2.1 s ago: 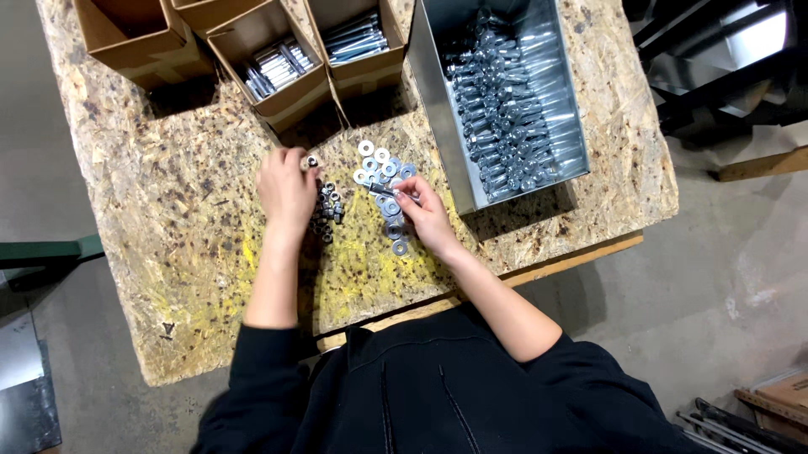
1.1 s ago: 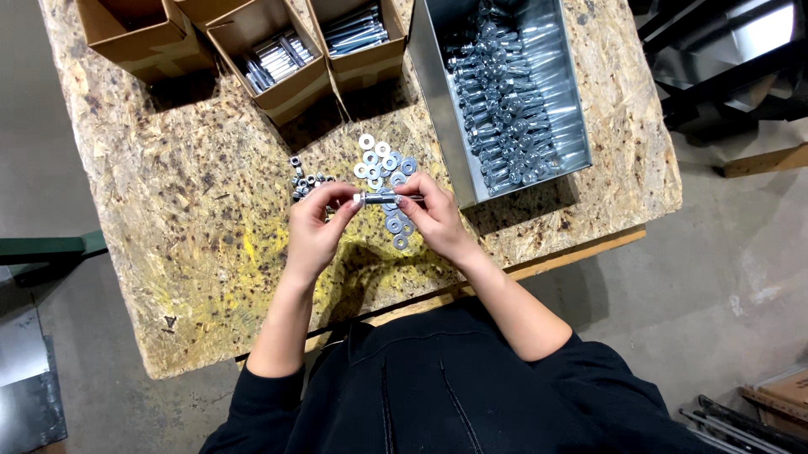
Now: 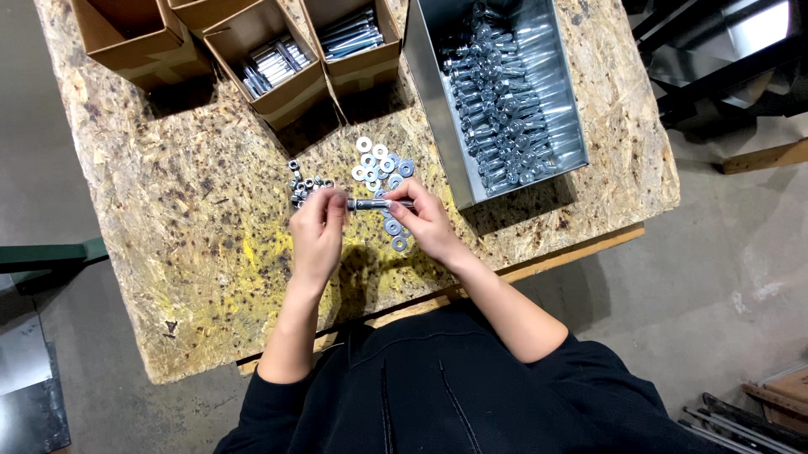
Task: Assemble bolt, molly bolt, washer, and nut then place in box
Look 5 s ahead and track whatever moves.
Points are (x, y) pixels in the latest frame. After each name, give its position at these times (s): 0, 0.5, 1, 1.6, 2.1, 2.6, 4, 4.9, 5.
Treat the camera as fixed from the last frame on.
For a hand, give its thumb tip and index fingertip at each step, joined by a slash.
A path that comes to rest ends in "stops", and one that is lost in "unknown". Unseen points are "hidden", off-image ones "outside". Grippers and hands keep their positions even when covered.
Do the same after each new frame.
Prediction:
steel bolt with sleeve and washer: (375, 204) (377, 211) (378, 207) (492, 13) hidden hidden hidden hidden hidden
long steel bolt: hidden hidden hidden hidden hidden hidden outside (410, 129) (406, 144)
metal molly sleeve: hidden hidden hidden hidden hidden hidden hidden (255, 43) (290, 100)
left hand: (341, 195)/(351, 199) (355, 206)/(358, 209) (374, 202)/(375, 202) (329, 206)/(338, 201) (315, 211)/(323, 204) (292, 214)/(300, 214) (273, 158)/(281, 161) (272, 51)/(268, 42) (295, 111)/(286, 93)
right hand: (388, 204)/(386, 198) (392, 208)/(391, 211) (384, 217)/(380, 209) (508, 7)/outside (515, 14)/outside (358, 48)/(357, 40) (367, 2)/(366, 6) (436, 138)/(420, 126) (430, 149)/(419, 134)

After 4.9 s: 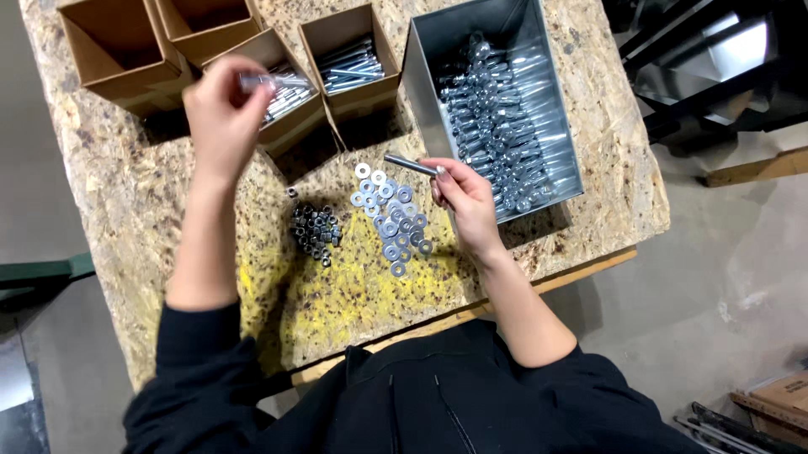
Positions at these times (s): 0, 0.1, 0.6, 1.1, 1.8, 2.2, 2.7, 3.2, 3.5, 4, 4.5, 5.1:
long steel bolt: (413, 165) (410, 181) (402, 207) (424, 220) (418, 219) (413, 219) (407, 214) (414, 212) (414, 216) (414, 221) stops
metal molly sleeve: (259, 82) (294, 140) (365, 215) (408, 218) (403, 217) (399, 217) (393, 212) (400, 210) (396, 214) (397, 221) stops
small hex nut: (292, 192) (292, 192) (292, 192) (292, 192) (292, 192) (292, 192) (289, 190) (335, 203) (371, 213) (374, 220) stops
left hand: (275, 89)/(271, 81) (299, 151)/(291, 133) (368, 228)/(362, 208) (395, 240)/(385, 222) (383, 222)/(380, 219) (377, 215)/(381, 205) (291, 191)/(277, 189) (331, 190)/(327, 183) (371, 216)/(369, 207) (373, 222)/(373, 217) (376, 224)/(379, 214) (380, 225)/(382, 213)
right hand: (438, 174)/(422, 162) (433, 186)/(422, 171) (413, 206)/(397, 193) (435, 221)/(422, 215) (426, 221)/(415, 214) (424, 221)/(413, 211) (415, 215)/(404, 208) (422, 214)/(410, 205) (421, 216)/(408, 208) (425, 219)/(409, 214) (421, 212)/(406, 213) (417, 216)/(402, 215)

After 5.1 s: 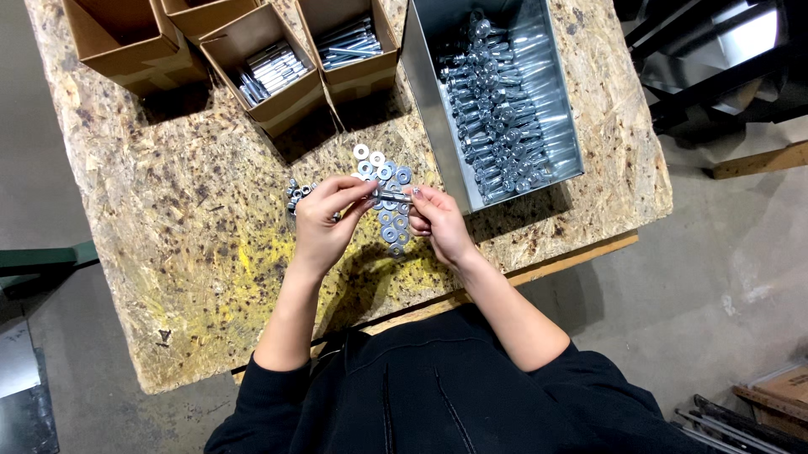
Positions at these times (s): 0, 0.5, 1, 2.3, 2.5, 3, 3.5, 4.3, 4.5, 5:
long steel bolt: (405, 198) (403, 200) (401, 199) (442, 101) (501, 33) hidden hidden hidden hidden hidden
metal molly sleeve: (391, 197) (390, 197) (387, 198) (438, 104) (495, 31) hidden hidden hidden hidden hidden
flat steel washer: (377, 194) (374, 194) (372, 197) (471, 52) (486, 30) hidden hidden hidden hidden hidden
small hex nut: (374, 193) (368, 193) (368, 196) (466, 48) (479, 29) hidden hidden hidden hidden hidden
long steel bolt: hidden hidden hidden hidden hidden hidden hidden (415, 90) (420, 139) (400, 169)
metal molly sleeve: hidden hidden hidden hidden hidden hidden hidden hidden (260, 47) (320, 172)
left hand: (375, 198)/(377, 185) (367, 191)/(366, 179) (368, 198)/(372, 190) (350, 182)/(358, 183) (331, 192)/(342, 194) (307, 205)/(322, 203) (279, 156)/(285, 159) (257, 85)/(263, 85) (239, 52)/(247, 45) (305, 172)/(300, 156)
right hand: (414, 192)/(399, 192) (411, 195)/(396, 195) (411, 196)/(397, 193) (454, 84)/(430, 109) (503, 30)/(490, 28) (519, 47)/(508, 34) (358, 48)/(355, 41) (426, 110)/(420, 107) (432, 152)/(421, 142) (418, 171)/(406, 160)

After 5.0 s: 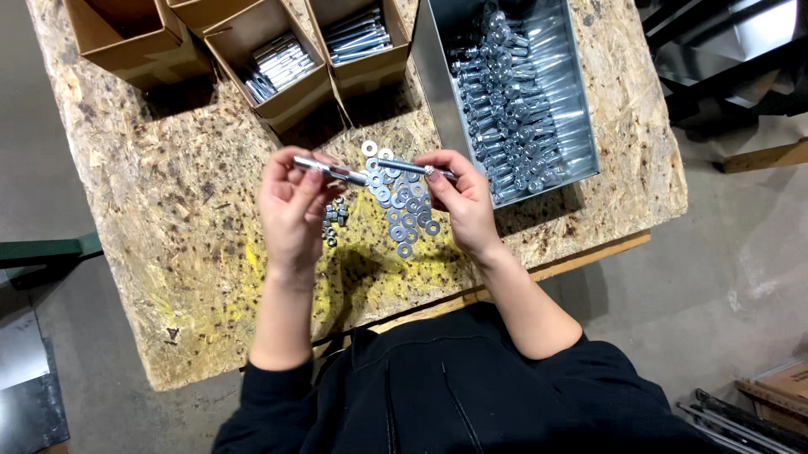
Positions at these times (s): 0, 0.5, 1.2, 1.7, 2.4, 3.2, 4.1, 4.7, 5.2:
long steel bolt: (412, 168) (416, 186) (422, 181) (413, 183) (401, 189) (393, 188) (394, 199) stops
metal molly sleeve: (330, 170) (380, 189) (405, 180) (394, 181) (380, 184) (377, 186) (380, 198) (376, 198) (383, 198)
flat steel washer: hidden hidden (375, 177) (371, 175) (363, 181) (363, 183) (366, 196) (361, 197) (369, 196)
small hex nut: hidden hidden hidden hidden hidden (321, 181) (361, 197) (357, 197) (365, 197)
left hand: (315, 171)/(308, 154) (370, 198)/(370, 182) (380, 199)/(379, 189) (368, 180)/(360, 178) (365, 194)/(361, 174) (336, 183)/(324, 177) (365, 204)/(361, 190) (366, 201)/(361, 189) (369, 203)/(371, 189)
right hand: (431, 169)/(418, 158) (416, 187)/(409, 179) (425, 179)/(417, 175) (416, 180)/(409, 172) (396, 186)/(387, 176) (398, 186)/(389, 176) (399, 192)/(387, 188) (391, 196)/(392, 196) (399, 194)/(405, 199)

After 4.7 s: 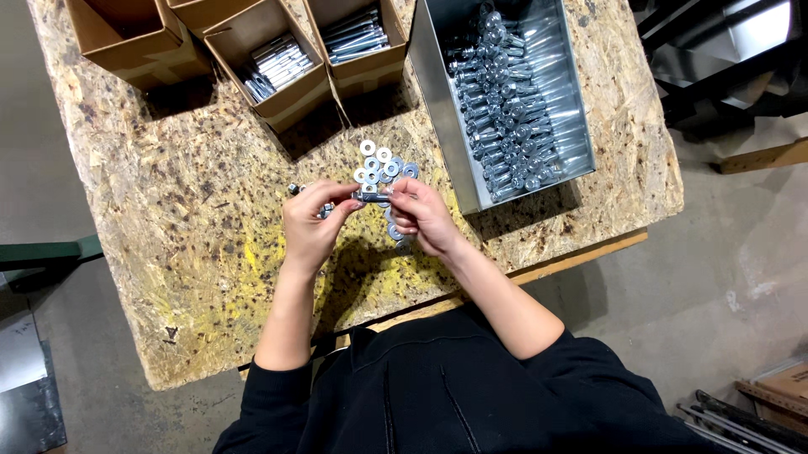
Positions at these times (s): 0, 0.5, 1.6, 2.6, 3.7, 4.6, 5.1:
long steel bolt: (389, 198) (395, 198) (397, 195) (401, 194) (409, 198) hidden hidden
metal molly sleeve: (375, 197) (382, 196) (381, 195) (388, 192) (395, 197) hidden hidden
flat steel washer: (360, 195) (368, 195) (366, 193) (377, 192) (380, 196) hidden hidden
small hex nut: (356, 195) (363, 195) (361, 194) (373, 192) (377, 196) hidden hidden
left hand: (365, 199)/(360, 187) (367, 200)/(370, 187) (360, 193)/(363, 186) (373, 198)/(378, 187) (375, 194)/(381, 209) (337, 198)/(344, 192) (324, 198)/(334, 196)
right hand: (390, 195)/(391, 195) (397, 192)/(403, 198) (399, 189)/(402, 192) (403, 188)/(408, 192) (410, 189)/(411, 195) (541, 61)/(526, 62) (524, 58)/(520, 68)

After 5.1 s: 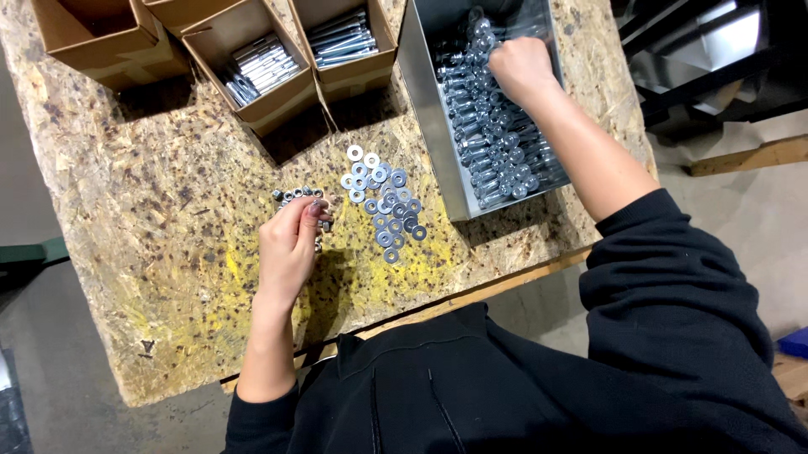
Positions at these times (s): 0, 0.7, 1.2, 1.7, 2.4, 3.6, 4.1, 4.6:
long steel bolt: hidden hidden hidden (334, 11) (346, 132) (410, 188) (396, 197) (402, 195)
metal molly sleeve: hidden hidden hidden hidden (260, 140) (396, 180) (379, 190) (385, 189)
left hand: (314, 207)/(324, 205) (273, 226)/(280, 223) (237, 159)/(249, 171) (260, 88)/(252, 91) (277, 153)/(263, 125) (367, 197)/(352, 180) (360, 188)/(351, 187) (330, 193)/(326, 180)
right hand: (513, 65)/(509, 75) (359, 31)/(355, 35) (364, 27)/(362, 38) (357, 12)/(354, 5) (376, 144)/(353, 128) (415, 187)/(408, 187) (397, 197)/(392, 189) (403, 199)/(397, 191)

